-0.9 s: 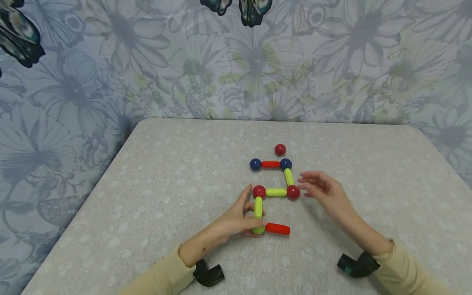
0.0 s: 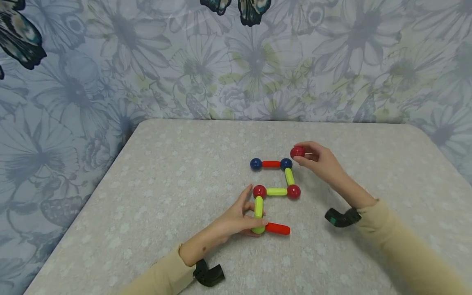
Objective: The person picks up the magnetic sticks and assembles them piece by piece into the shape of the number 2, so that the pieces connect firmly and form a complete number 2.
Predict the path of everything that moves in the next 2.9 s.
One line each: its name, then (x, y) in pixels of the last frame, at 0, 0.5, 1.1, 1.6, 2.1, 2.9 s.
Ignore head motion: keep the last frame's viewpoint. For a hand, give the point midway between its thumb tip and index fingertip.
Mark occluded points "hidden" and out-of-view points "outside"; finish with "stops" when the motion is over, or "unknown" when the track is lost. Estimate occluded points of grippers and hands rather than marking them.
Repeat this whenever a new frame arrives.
red magnetic ball: (297, 153) (306, 230) (299, 234) (298, 230) stops
right hand: (288, 154) (297, 227) (289, 231) (289, 227) stops

